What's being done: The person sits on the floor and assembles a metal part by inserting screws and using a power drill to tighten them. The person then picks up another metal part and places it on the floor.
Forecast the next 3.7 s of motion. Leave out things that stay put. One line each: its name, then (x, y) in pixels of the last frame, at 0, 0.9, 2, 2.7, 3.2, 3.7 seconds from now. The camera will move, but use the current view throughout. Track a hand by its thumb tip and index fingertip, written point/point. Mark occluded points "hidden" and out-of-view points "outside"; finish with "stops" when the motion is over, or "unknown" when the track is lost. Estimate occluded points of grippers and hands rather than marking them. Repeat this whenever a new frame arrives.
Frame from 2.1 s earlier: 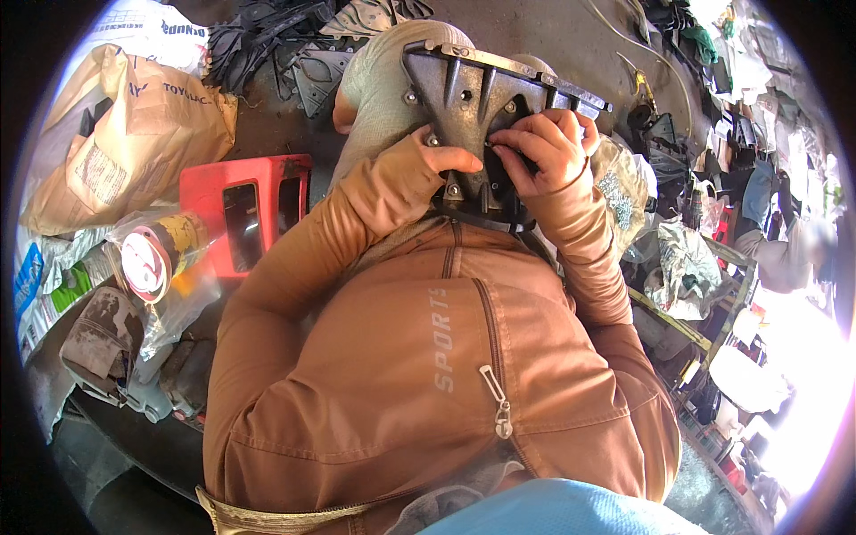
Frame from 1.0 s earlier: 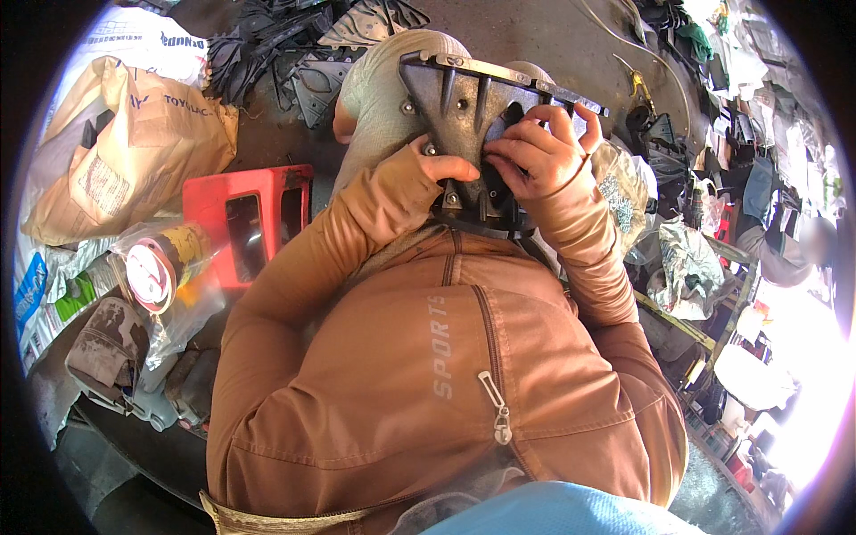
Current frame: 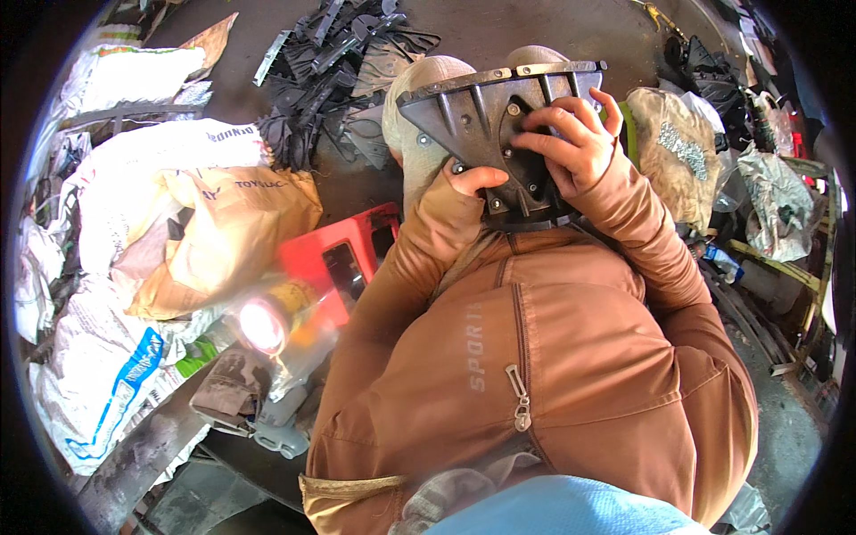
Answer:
right hand: (552, 158)/(535, 152) (589, 150)/(580, 150) (663, 145)/(666, 145) (668, 128)/(667, 118) (554, 141)/(550, 136) (573, 143)/(549, 138)

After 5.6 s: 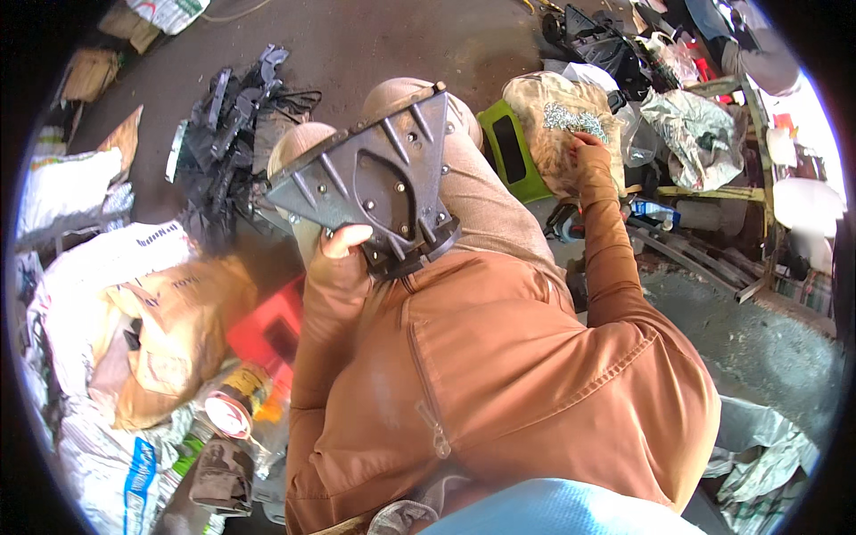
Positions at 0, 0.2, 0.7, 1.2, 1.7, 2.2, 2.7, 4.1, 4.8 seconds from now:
right hand: (570, 135)/(571, 133) (550, 129)/(553, 126) (536, 110)/(534, 107) (455, 123)/(458, 119) (454, 120)/(461, 118) (460, 126)/(454, 116) (464, 132)/(459, 119) (489, 152)/(470, 137) (547, 126)/(550, 125)

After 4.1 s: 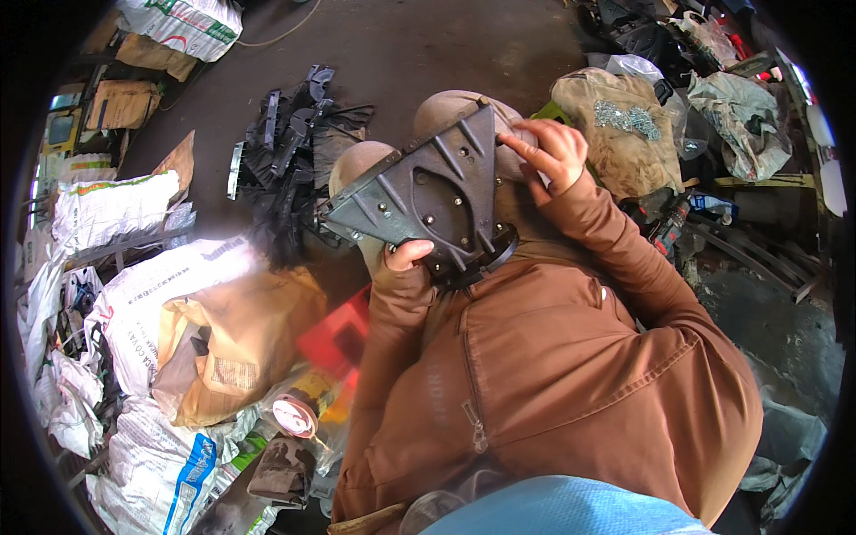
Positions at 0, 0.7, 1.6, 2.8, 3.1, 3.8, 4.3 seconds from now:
right hand: (542, 165)/(522, 152) (600, 127)/(603, 126) (526, 200)/(524, 193) (512, 183)/(510, 172) (510, 188)/(514, 177) (513, 187)/(510, 175) (511, 183)/(507, 172)

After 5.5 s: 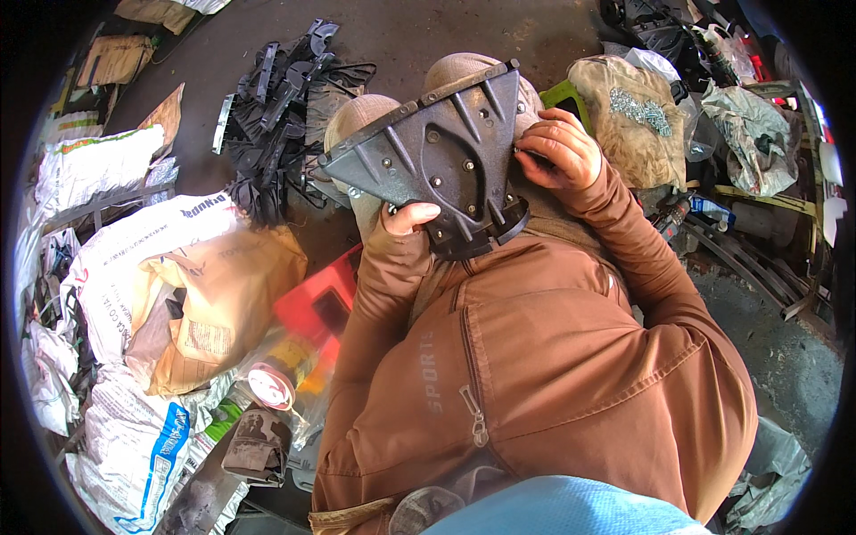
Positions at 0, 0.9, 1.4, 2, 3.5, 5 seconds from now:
right hand: (523, 153)/(525, 142) (523, 157)/(524, 144) (528, 161)/(525, 143) (525, 154)/(526, 143) (550, 176)/(534, 161) (532, 200)/(518, 190)

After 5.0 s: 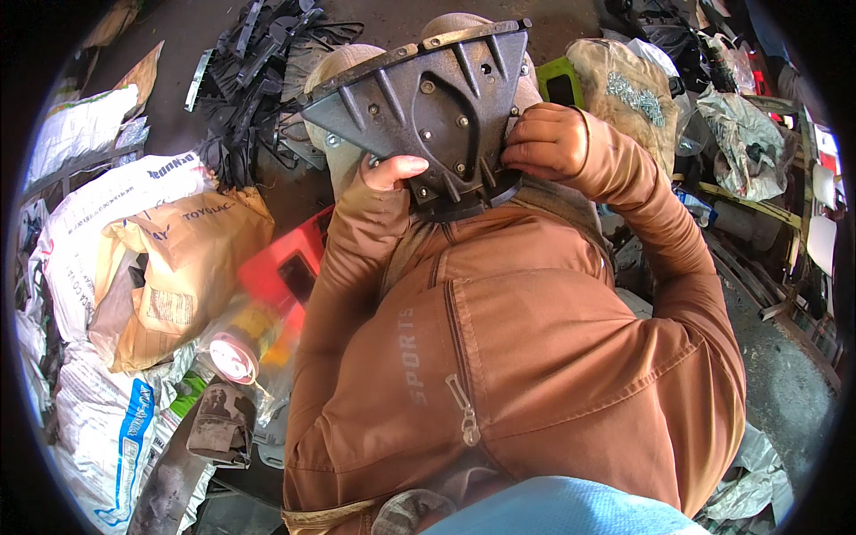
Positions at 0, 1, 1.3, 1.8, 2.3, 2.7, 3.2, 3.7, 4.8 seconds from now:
black triangular cast metal part: (436, 118) (437, 117) (437, 116) (438, 116) (437, 117) (437, 117) (456, 102) (455, 90) (466, 149)
left hand: (417, 160)/(432, 106) (416, 161)/(436, 107) (416, 161)/(435, 104) (417, 160)/(434, 103) (417, 161)/(433, 115) (409, 159)/(429, 116) (331, 42)/(380, 54) (394, 110)/(413, 75) (409, 143)/(429, 117)
right hand: (525, 167)/(511, 155) (522, 167)/(517, 154) (534, 158)/(520, 157) (544, 163)/(519, 157) (545, 168)/(518, 151) (577, 125)/(560, 112) (530, 87)/(464, 35) (525, 146)/(540, 92) (620, 85)/(619, 82)

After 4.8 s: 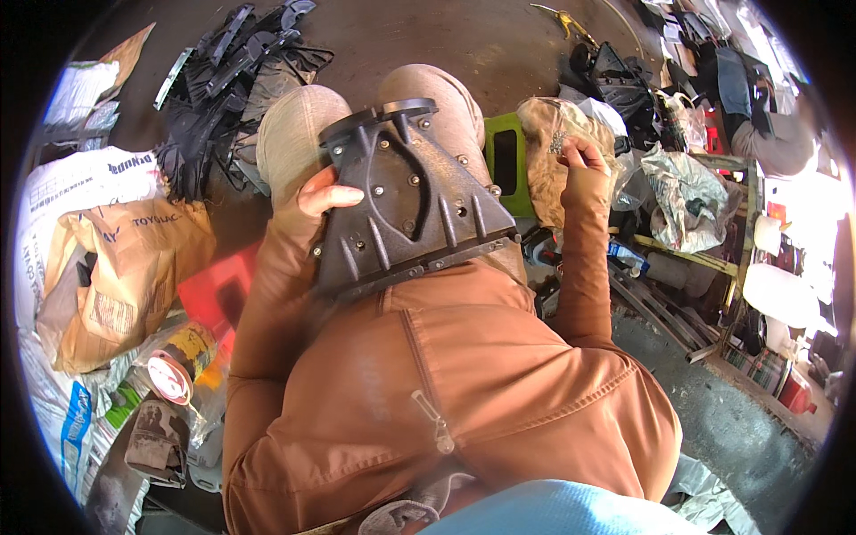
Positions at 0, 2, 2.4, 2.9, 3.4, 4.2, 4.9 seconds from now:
right hand: (563, 146)/(562, 143) (442, 135)/(439, 123) (452, 137)/(448, 124) (461, 139)/(445, 125) (468, 143)/(447, 128) (551, 156)/(555, 154) (554, 153)/(559, 147)

